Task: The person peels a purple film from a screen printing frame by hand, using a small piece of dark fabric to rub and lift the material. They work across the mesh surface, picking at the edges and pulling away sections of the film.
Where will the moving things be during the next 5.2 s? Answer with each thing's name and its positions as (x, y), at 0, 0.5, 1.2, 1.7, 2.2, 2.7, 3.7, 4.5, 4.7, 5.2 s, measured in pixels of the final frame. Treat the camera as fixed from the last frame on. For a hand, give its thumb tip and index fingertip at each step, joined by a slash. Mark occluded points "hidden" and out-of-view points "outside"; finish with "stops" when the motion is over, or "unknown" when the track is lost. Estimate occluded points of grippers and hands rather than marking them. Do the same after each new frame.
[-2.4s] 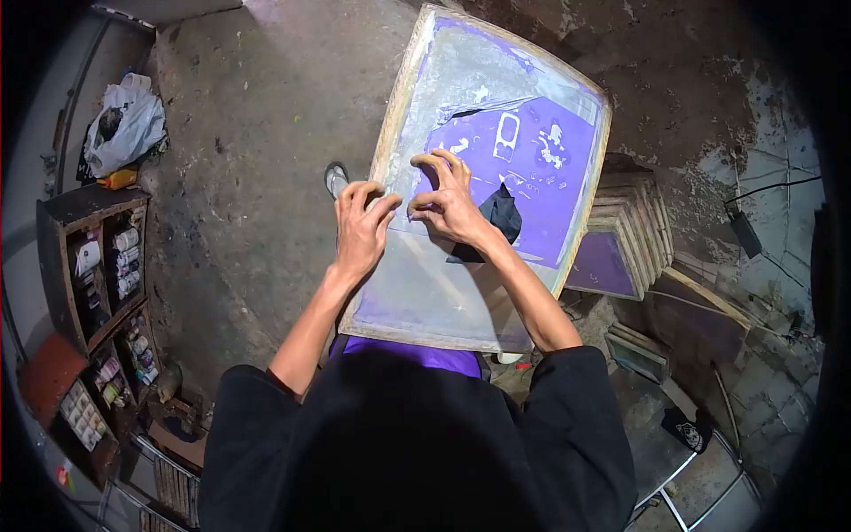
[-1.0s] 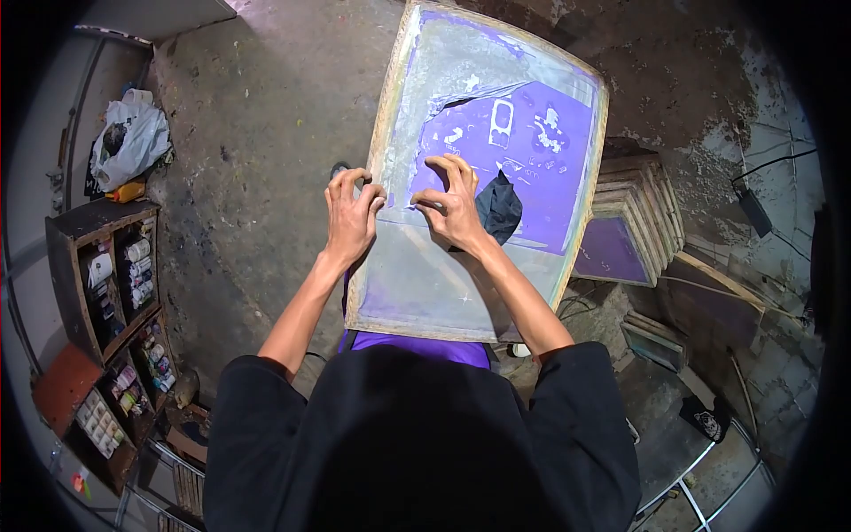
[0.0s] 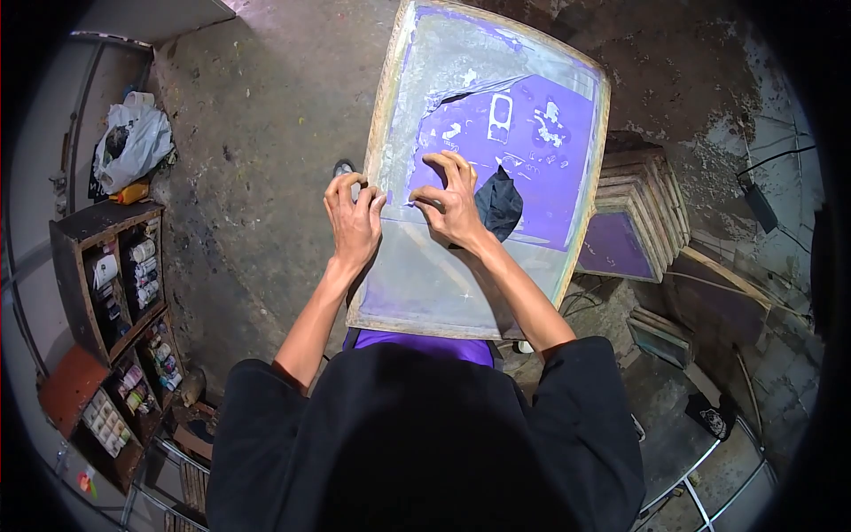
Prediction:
left hand: (382, 201)/(375, 194) (392, 205)/(385, 197) (387, 204)/(378, 191) (390, 204)/(384, 195) (368, 186)/(365, 178) (398, 191)/(416, 179) (400, 196)/(415, 191) (407, 194)/(420, 189) stops

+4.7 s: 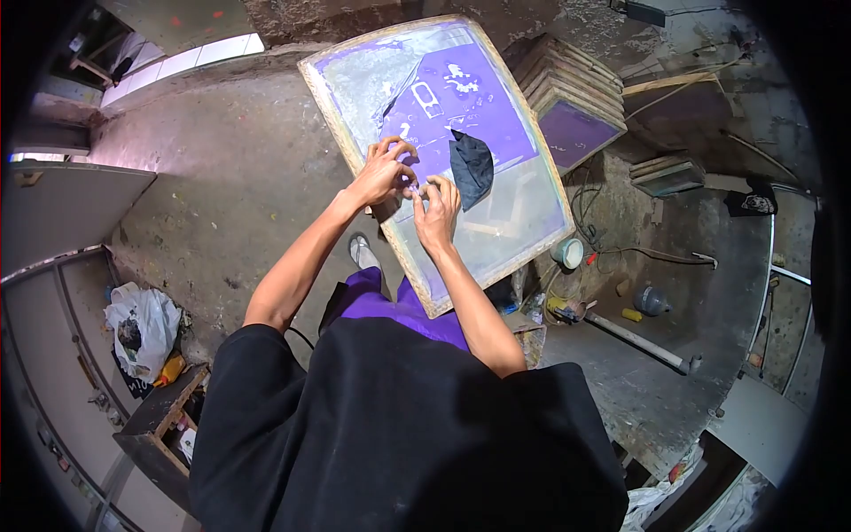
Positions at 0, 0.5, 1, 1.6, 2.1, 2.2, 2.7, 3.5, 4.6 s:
left hand: (406, 194)/(411, 183) (410, 192)/(416, 184) (415, 195)/(416, 181) (428, 189)/(424, 176) (417, 168)/(414, 163) (416, 167)/(413, 161) (405, 189)/(408, 178) stops
right hand: (415, 196)/(424, 192) (417, 198)/(425, 192) (424, 190)/(429, 185) (428, 179)/(432, 173) (416, 193)/(421, 180) stops

